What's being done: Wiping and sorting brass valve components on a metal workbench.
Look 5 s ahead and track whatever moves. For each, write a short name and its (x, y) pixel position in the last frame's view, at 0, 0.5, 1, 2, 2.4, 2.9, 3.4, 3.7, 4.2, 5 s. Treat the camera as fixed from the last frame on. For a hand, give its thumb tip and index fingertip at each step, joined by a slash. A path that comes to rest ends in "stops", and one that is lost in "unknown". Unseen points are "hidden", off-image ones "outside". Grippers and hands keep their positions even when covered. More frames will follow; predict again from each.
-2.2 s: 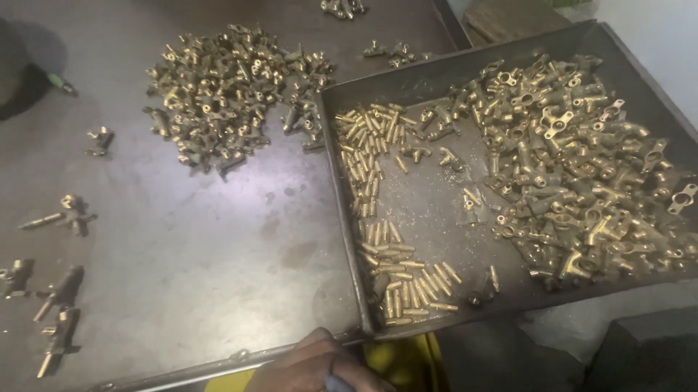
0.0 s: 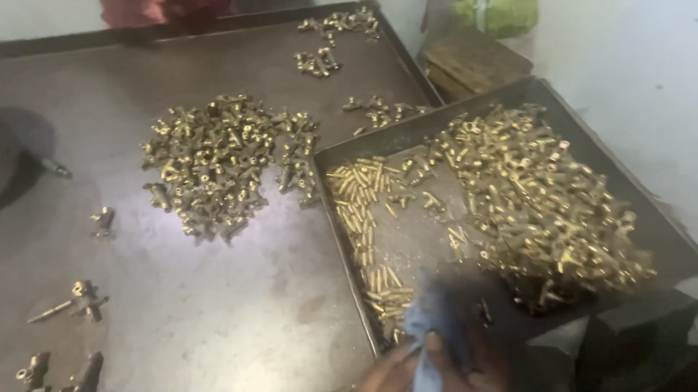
blue cloth: (434, 332) (433, 319) (426, 333) (436, 356) (582, 291) (565, 265) (576, 264) (575, 265) (576, 273) (569, 305)
right hand: (436, 336)/(446, 298) (441, 334)/(436, 309) (424, 345)/(427, 323) (433, 353)/(437, 326) (578, 282)/(596, 255) (570, 259)/(582, 242) (566, 267)/(570, 252) (575, 268)/(585, 251) (574, 274)/(593, 266) (585, 301)/(592, 283)

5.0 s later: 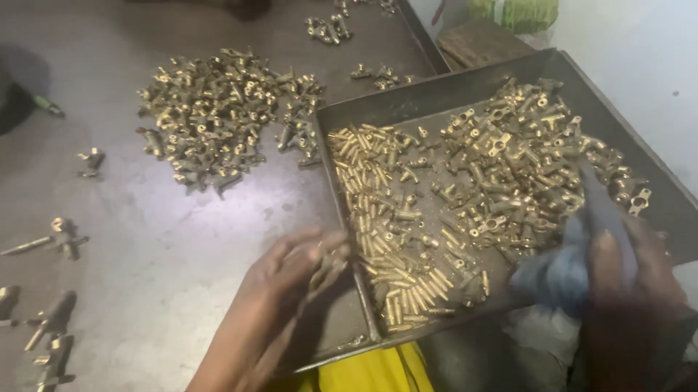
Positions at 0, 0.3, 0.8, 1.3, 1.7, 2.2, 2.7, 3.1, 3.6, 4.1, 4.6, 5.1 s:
blue cloth: (580, 250) (369, 364) (286, 384) (274, 388) (288, 373) (271, 315) (282, 343) (280, 330) (298, 304) (271, 295) (228, 356) (284, 346)
brass valve body: (325, 267) (278, 315) (242, 361) (219, 322) (211, 309) hidden hidden hidden (193, 369) outside (205, 370) (218, 351)
small brass pin: hidden hidden hidden hidden hidden hidden hidden hidden (233, 319) (228, 342) (223, 309) hidden
left hand: (324, 254)/(330, 235) (255, 320)/(270, 301) (222, 328)/(246, 295) (176, 278)/(226, 256) (206, 273)/(224, 241) (174, 360)/(183, 311) (376, 182)/(374, 176) (374, 172)/(374, 169) (218, 336)/(214, 319) (217, 360)/(204, 364) (206, 342)/(209, 336) (185, 344)/(203, 302)
right hand: (599, 245)/(608, 228) (386, 371)/(380, 340) (280, 387)/(279, 346) (277, 352)/(268, 333) (261, 332)/(250, 305) (263, 314)/(261, 279) (280, 332)/(272, 294) (276, 323)/(277, 293) (287, 270)/(294, 260) (255, 273)/(263, 270) (224, 343)/(221, 320) (265, 353)/(265, 329)

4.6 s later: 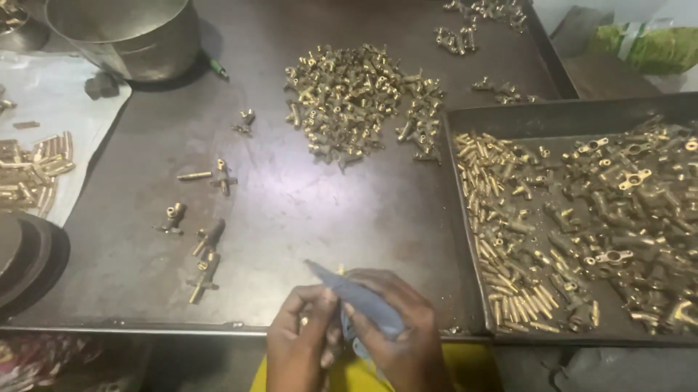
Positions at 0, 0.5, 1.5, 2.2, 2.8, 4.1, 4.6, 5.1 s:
blue cloth: (362, 307) (402, 315) (403, 264) (355, 241) (400, 289) (379, 334) (364, 338) (337, 258)
brass valve body: (308, 322) (328, 307) (326, 199) (307, 156) stops
brass valve body: hidden hidden hidden hidden (416, 180) (332, 269) (249, 284) (275, 296)
left hand: (324, 296)/(324, 292) (322, 289)/(335, 259) (350, 207)/(341, 178) (493, 195)/(491, 191) (440, 199)/(439, 165) (350, 239)/(357, 218) (260, 267)/(266, 243) (478, 229)/(485, 215)
right hand: (360, 296)/(360, 276) (384, 316)/(386, 295) (389, 272)/(399, 254) (402, 298)/(390, 253) (391, 284)/(399, 260) (368, 326)/(353, 306) (358, 332)/(346, 301) (375, 309)/(368, 255)

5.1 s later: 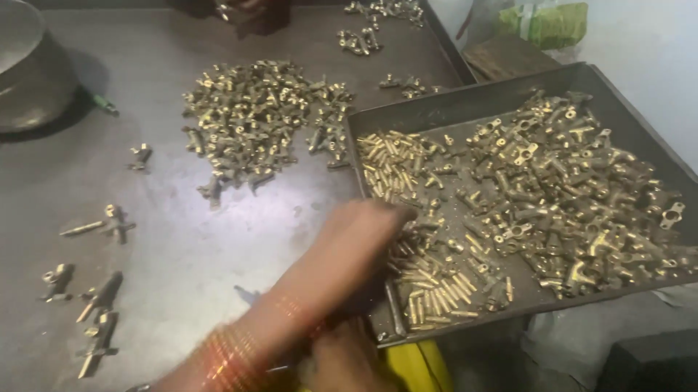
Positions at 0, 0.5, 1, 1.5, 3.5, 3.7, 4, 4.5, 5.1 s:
blue cloth: (249, 296) (269, 288) (291, 279) (294, 293) hidden hidden (261, 282) (322, 297) (278, 361)
brass valve body: (196, 348) (230, 357) (265, 366) outside (266, 183) stops
brass valve body: hidden hidden hidden hidden hidden hidden hidden (221, 250) (226, 335)
left hand: (392, 235)/(396, 221) (406, 206)/(409, 199) (272, 342)/(267, 339) (277, 364)/(265, 378) (410, 227)/(417, 220) (433, 207)/(439, 199) (425, 224)/(424, 219) (211, 253)/(209, 217) (190, 276)/(251, 265)
right hand: (299, 341)/(283, 286) (301, 349)/(290, 313) (287, 272)/(284, 268) (286, 286)/(293, 286) unknown

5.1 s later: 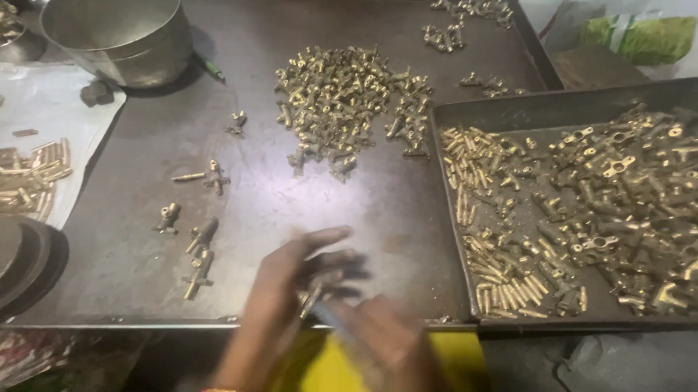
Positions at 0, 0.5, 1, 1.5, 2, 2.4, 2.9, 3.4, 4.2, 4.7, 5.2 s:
blue cloth: (347, 332) (363, 348) (369, 350) (330, 265) (354, 295) (376, 321) (358, 256) (367, 265) (396, 299) (321, 311) (336, 250)
brass valve body: (314, 296) (295, 291) (277, 286) (312, 270) (345, 255) (371, 243) (351, 294) (327, 356) (312, 332) (305, 320) (314, 165)
small brass pin: hidden hidden hidden hidden hidden (440, 233) (396, 277) (351, 324) (362, 276) hidden hidden
left hand: (294, 236)/(339, 238) (337, 241)/(342, 224) (276, 274)/(288, 234) (460, 219)/(479, 186) (482, 214)/(470, 206) (424, 244)/(425, 230) (344, 334)/(346, 321) (344, 328)/(332, 333) (313, 308)/(320, 282) (268, 268)/(303, 248) (257, 272)/(272, 250)
right hand: (350, 329)/(340, 296) (361, 323)/(354, 298) (374, 337)/(355, 320) (365, 318)/(370, 285) (373, 325)/(364, 291) (367, 319)/(371, 301) (348, 258)/(347, 248) (358, 264)/(357, 261) (379, 298)/(381, 276) (307, 326)/(311, 302) (333, 261)/(339, 230)

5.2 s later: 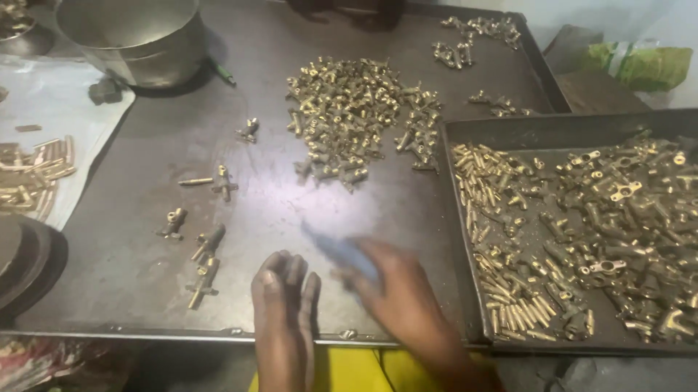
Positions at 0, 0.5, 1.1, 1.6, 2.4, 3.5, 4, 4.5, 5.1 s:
blue cloth: (347, 256) (338, 282) (381, 320) (382, 300) (374, 347) (344, 265) (333, 267) (371, 251) (390, 238)
brass valve body: hidden hidden (438, 189) (334, 247) (329, 284) hidden hidden (341, 344) (327, 354)
left hand: (266, 277)/(279, 254) (491, 249)/(489, 251) (434, 196)/(430, 184) (316, 245)/(310, 217) (338, 250)/(348, 229) (504, 215)/(503, 213) (478, 222)/(477, 210) (358, 322)/(357, 316) (346, 321)/(335, 326)
right hand: (343, 268)/(350, 236) (383, 312)/(377, 280) (370, 319)/(374, 296) (376, 292)/(367, 267) (368, 323)/(336, 317) (376, 300)/(381, 266) (379, 325)/(376, 296) (367, 249)/(361, 248) (376, 246)/(388, 246)

